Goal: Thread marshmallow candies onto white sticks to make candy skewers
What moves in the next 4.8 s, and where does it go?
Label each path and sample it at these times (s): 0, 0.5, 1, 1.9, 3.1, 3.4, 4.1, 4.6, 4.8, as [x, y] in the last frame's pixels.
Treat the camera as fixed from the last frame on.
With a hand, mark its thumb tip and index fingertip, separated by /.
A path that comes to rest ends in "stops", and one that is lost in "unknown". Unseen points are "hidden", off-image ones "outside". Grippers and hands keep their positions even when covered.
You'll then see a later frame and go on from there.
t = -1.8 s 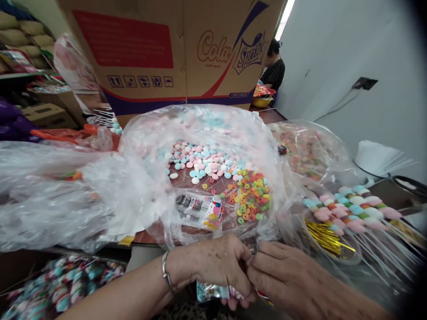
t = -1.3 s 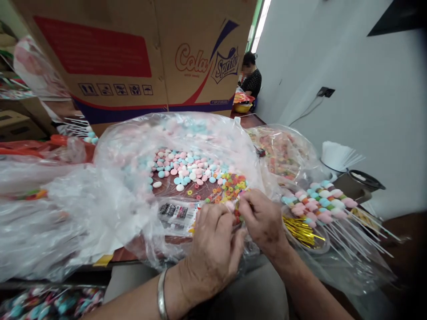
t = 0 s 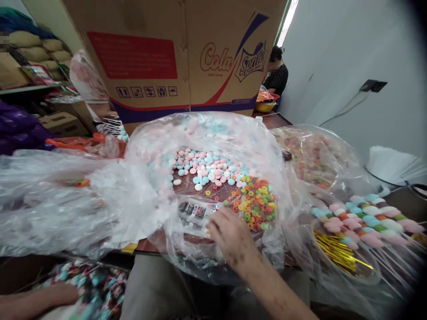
clear printed candy wrapper: [197, 214] [197, 214] [208, 222] [228, 215] [245, 246] [241, 242] [229, 241] stops
right hand: [209, 225]/[209, 233] [220, 209]/[218, 214] [237, 214]/[235, 223] [235, 215]/[232, 214] [380, 235]/[364, 232] [396, 258]/[394, 268] [349, 260]/[327, 249] [346, 259]/[322, 245] [349, 260]/[326, 247]

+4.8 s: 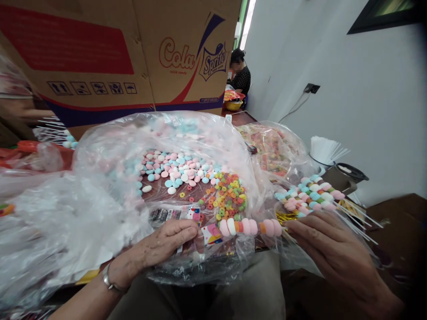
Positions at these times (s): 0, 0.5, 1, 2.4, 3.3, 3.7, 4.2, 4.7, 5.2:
clear printed candy wrapper: [200, 241] [200, 243] [203, 248] [197, 250] [198, 251] [198, 243] [198, 245] [199, 247] [199, 244]
pink and white marshmallow skewer: [250, 228] [247, 231] [245, 241] [237, 238] [244, 227] [240, 227] [238, 237] [229, 238] [225, 236]
left hand: [198, 229]/[197, 253] [200, 229]/[189, 254] [202, 234]/[191, 253] [201, 254]/[194, 248] [201, 247]/[190, 259] [202, 243]/[190, 250] [201, 239]/[192, 248] [207, 252]/[199, 258] [209, 245]/[206, 246]
right hand: [297, 233]/[281, 227] [294, 236]/[279, 230] [295, 242]/[279, 238] [282, 237]/[271, 235] [291, 232]/[279, 228] [287, 234]/[274, 232] [278, 238]/[268, 237] [270, 234]/[261, 235] [267, 230]/[260, 236]

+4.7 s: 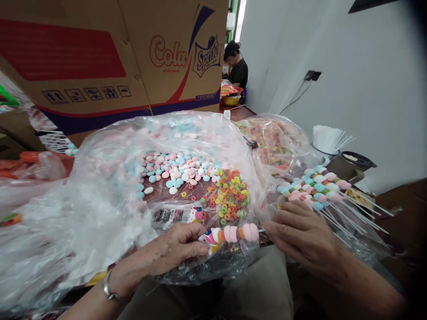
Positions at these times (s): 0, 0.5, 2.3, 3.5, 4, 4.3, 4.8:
clear printed candy wrapper: [202, 245] [201, 242] hidden [197, 263] [199, 270] [210, 246] [189, 280]
pink and white marshmallow skewer: [230, 235] [226, 233] [200, 253] [197, 263] [199, 270] [210, 246] [190, 277]
left hand: [209, 250]/[202, 256] [210, 243]/[209, 243] unknown
right hand: [272, 229]/[263, 231] [269, 225]/[262, 231] [225, 237]/[231, 245] [217, 240]/[226, 247] [228, 226]/[234, 239] [212, 238]/[214, 226] [211, 247]/[208, 241]

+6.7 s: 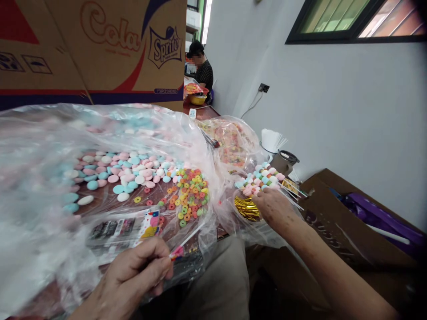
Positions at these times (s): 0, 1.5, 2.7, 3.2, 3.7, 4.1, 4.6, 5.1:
clear printed candy wrapper: [167, 264] [131, 304] [146, 210] hidden hidden hidden hidden hidden
pink and white marshmallow skewer: [167, 264] [133, 303] [146, 210] hidden hidden hidden hidden hidden
clear printed candy wrapper: [125, 228] [125, 228] [125, 228] [125, 228] [125, 228] [139, 233] [154, 229] [165, 252]
left hand: [180, 258]/[170, 275] [171, 286]/[175, 281] [118, 240]/[148, 271] unknown
right hand: [259, 202]/[256, 206] [171, 277]/[169, 278] [158, 227]/[159, 237] [102, 304]/[113, 317] [134, 280]/[140, 295] [151, 274]/[156, 289] [161, 229]/[160, 228] [176, 237]/[177, 250]

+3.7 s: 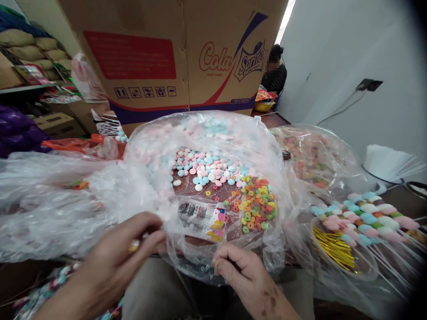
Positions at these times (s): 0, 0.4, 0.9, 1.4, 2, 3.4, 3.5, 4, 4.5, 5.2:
clear printed candy wrapper: [202, 218] [210, 221] [229, 223] [245, 250] [256, 251] [245, 240] [242, 238] [226, 225] [227, 224] [227, 214]
blue, pink and white marshmallow skewer: hidden hidden hidden hidden hidden [341, 239] [319, 242] [263, 241] [257, 238] [245, 230]
left hand: [179, 228]/[177, 231] [206, 209]/[204, 216] [226, 219]/[221, 220] [245, 247]/[231, 258] [252, 245]/[246, 259] [238, 237]/[233, 249] [237, 236]/[233, 248] [231, 219]/[229, 230] [237, 220]/[233, 230] [227, 217]/[228, 225]
right hand: [216, 260]/[218, 275] [228, 262]/[229, 278] [236, 227]/[233, 225] [262, 241]/[257, 254] [331, 250]/[315, 258] [426, 290]/[409, 287] [398, 283]/[382, 283] [325, 257]/[313, 261] [317, 265]/[302, 258] [287, 264]/[274, 256]

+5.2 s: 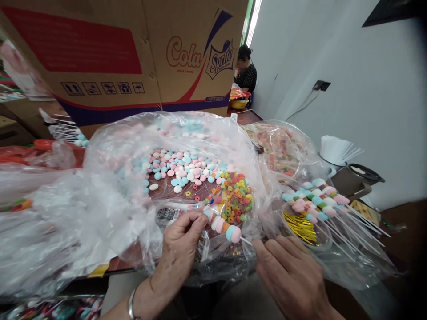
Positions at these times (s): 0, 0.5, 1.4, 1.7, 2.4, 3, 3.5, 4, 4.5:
clear printed candy wrapper: [204, 213] [203, 210] [200, 235] [199, 238] [200, 238] [200, 243] [201, 243] [200, 241] [200, 239]
blue, pink and white marshmallow skewer: [222, 226] [217, 220] [245, 225] [246, 223] [245, 226] [246, 226] [245, 230] [244, 229] [242, 236]
left hand: [205, 216]/[206, 224] [204, 212]/[206, 219] [197, 234]/[194, 243] [199, 242]/[188, 240] [197, 238]/[191, 250] [199, 243]/[192, 252] [199, 244]/[189, 250] [198, 241]/[190, 253] [202, 238]/[190, 248]
right hand: [260, 251]/[248, 246] [250, 248]/[239, 241] [295, 234]/[283, 231] [297, 235]/[284, 232] [301, 234]/[287, 228] [298, 233]/[286, 228] [299, 236]/[285, 231] [296, 238]/[283, 232] [302, 242]/[285, 240]

